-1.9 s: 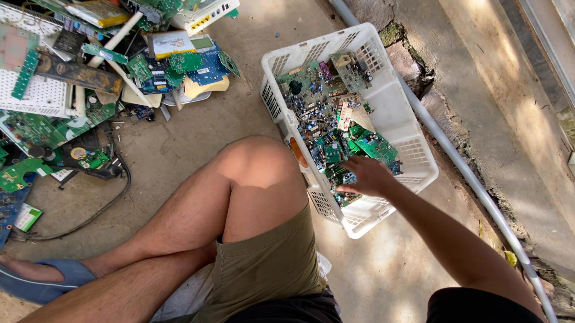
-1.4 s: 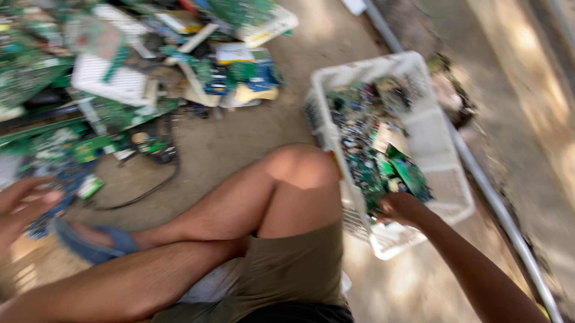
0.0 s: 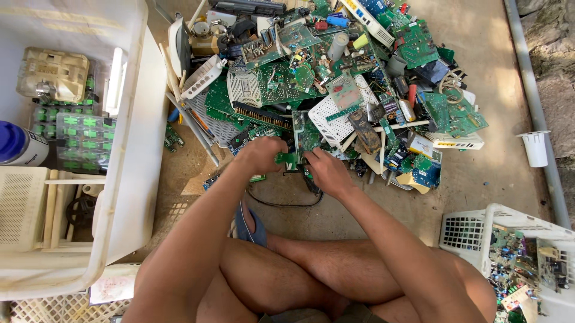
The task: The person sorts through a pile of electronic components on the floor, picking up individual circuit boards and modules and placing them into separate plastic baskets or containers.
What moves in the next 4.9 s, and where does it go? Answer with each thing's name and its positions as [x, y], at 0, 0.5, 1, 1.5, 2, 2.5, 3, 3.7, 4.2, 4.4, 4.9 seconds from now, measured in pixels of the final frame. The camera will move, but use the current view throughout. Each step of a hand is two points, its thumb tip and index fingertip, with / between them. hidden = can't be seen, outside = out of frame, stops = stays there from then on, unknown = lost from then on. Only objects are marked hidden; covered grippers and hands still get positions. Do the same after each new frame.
small notched green circuit board: [287, 158] [298, 153] [317, 172] [330, 175] outside outside hidden hidden hidden hidden hidden
large green circuit board with capacitors: [306, 134] [309, 189] [301, 199] [301, 199] [301, 199] [306, 195] [313, 196] [334, 203] [347, 206] [350, 208] [354, 200]
left hand: [279, 168]/[284, 153] [295, 152]/[299, 150] [314, 173]/[313, 150] [318, 172]/[317, 152] [293, 186]/[282, 162] [292, 189]/[281, 173] [297, 195]/[292, 182] [304, 184]/[312, 180] [330, 183]/[343, 169] [333, 183]/[345, 169] [333, 157]/[340, 141]
right hand: [308, 164]/[306, 154] [313, 232]/[306, 223] [334, 181]/[328, 176] [346, 183]/[342, 173] outside outside [558, 310]/[558, 314] [385, 202]/[371, 185] [383, 212]/[375, 198] [385, 212]/[380, 199] [389, 208]/[385, 193]

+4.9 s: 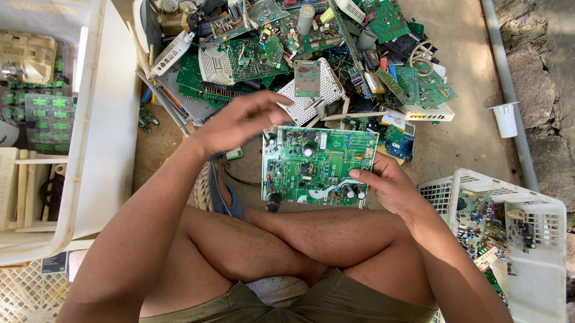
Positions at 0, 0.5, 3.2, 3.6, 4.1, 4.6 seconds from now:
large green circuit board with capacitors: [318, 167] [340, 146] [539, 280] [509, 265] stops
left hand: [283, 114]/[295, 103] [283, 140]/[289, 135] [266, 140]/[271, 129] [274, 141]/[276, 128] [259, 155]/[259, 141] [262, 154]/[261, 137]
right hand: [350, 172]/[347, 158] [367, 155]/[371, 140] [478, 292]/[508, 287] [477, 284]/[517, 283] [404, 145]/[407, 132] [388, 143]/[390, 106]

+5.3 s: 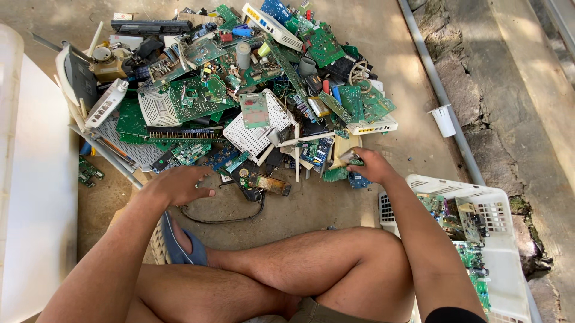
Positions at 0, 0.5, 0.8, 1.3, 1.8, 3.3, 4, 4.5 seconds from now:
silver pouch battery with yellow edges: [350, 156] [283, 178] [263, 165] [250, 164] [255, 169] [195, 157] [259, 160] [258, 134]
small rounded green circuit board: [336, 174] [304, 178] [305, 165] [291, 161] [281, 173] [423, 251] hidden hidden
left hand: [216, 190]/[211, 172] [273, 186]/[276, 176] [262, 174]/[262, 161] [251, 164]/[250, 164] [259, 173]/[257, 160] [185, 155]/[187, 147] [255, 171]/[257, 158] [254, 149]/[250, 138]
right hand: [348, 169]/[348, 154] [286, 171]/[291, 168] [291, 161]/[293, 157] [284, 171]/[288, 142] [274, 183]/[275, 148] [423, 274]/[425, 262] [370, 188]/[368, 180] [283, 203]/[283, 157]

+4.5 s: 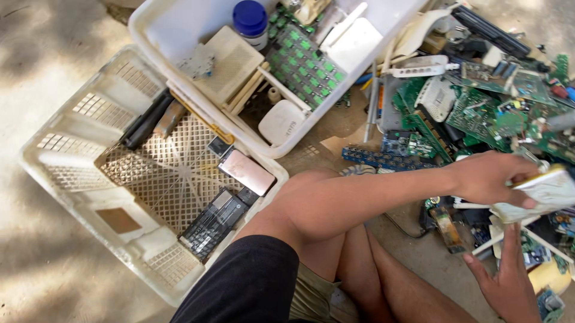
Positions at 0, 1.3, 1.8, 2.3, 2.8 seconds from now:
silver pouch battery with yellow edges: [537, 195] [238, 200] stops
worn brown flat battery: [448, 230] [448, 230] [448, 230] [440, 221] [479, 232]
left hand: [531, 205]/[529, 191] [238, 210]/[231, 191] [232, 203]/[234, 184] [508, 219]/[490, 208] [388, 171]/[385, 172]
right hand: [467, 257]/[511, 225] [439, 266]/[449, 244] [442, 257]/[447, 241] [438, 237]/[454, 227] [477, 246]/[486, 243]

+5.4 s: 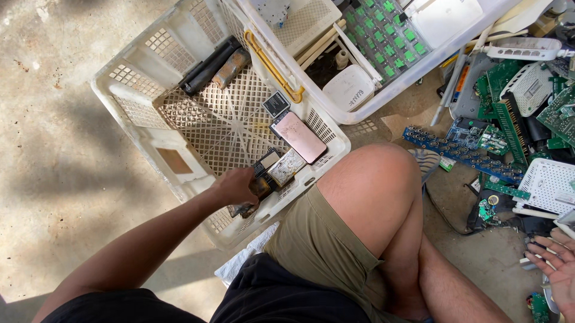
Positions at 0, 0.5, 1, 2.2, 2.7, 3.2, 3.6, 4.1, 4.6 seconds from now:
long green board with black connector: [514, 133] [514, 133] [514, 133] [507, 123] [509, 129] [498, 173] [515, 194] [560, 276] outside
left hand: [257, 200]/[252, 181] [264, 195]/[260, 185] [504, 192]/[503, 185] [490, 120]/[512, 107] [493, 127]/[486, 123] [491, 171]/[493, 175] [511, 195]/[499, 200] [546, 270]/[553, 268] outside

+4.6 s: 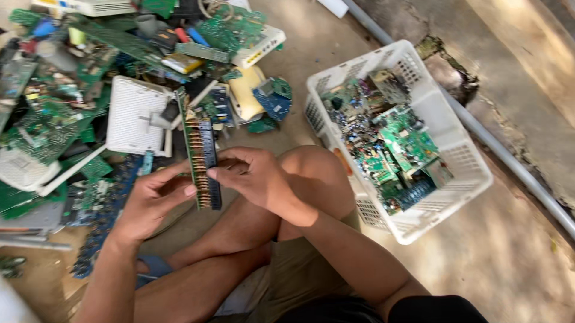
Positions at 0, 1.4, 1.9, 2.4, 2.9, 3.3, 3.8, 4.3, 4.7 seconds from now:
long blue circuit board: [106, 215] [106, 215] [106, 215] [103, 221] [68, 194] [86, 191] [72, 190] [248, 41] [352, 124]
left hand: [195, 193]/[196, 163] [140, 200]/[149, 184] [120, 197]/[108, 181] [127, 203]/[107, 192] [79, 213]/[55, 196] [82, 184]/[74, 188] [86, 190]/[80, 200] [16, 233]/[55, 177] [54, 222]/[92, 172]
right hand: [212, 170]/[215, 156] [389, 187]/[386, 178] [228, 144]/[221, 121] [187, 181]/[175, 166] [173, 192]/[166, 178] [150, 215]/[141, 192] [161, 192]/[148, 168] [283, 96]/[276, 65] [369, 164]/[375, 156]

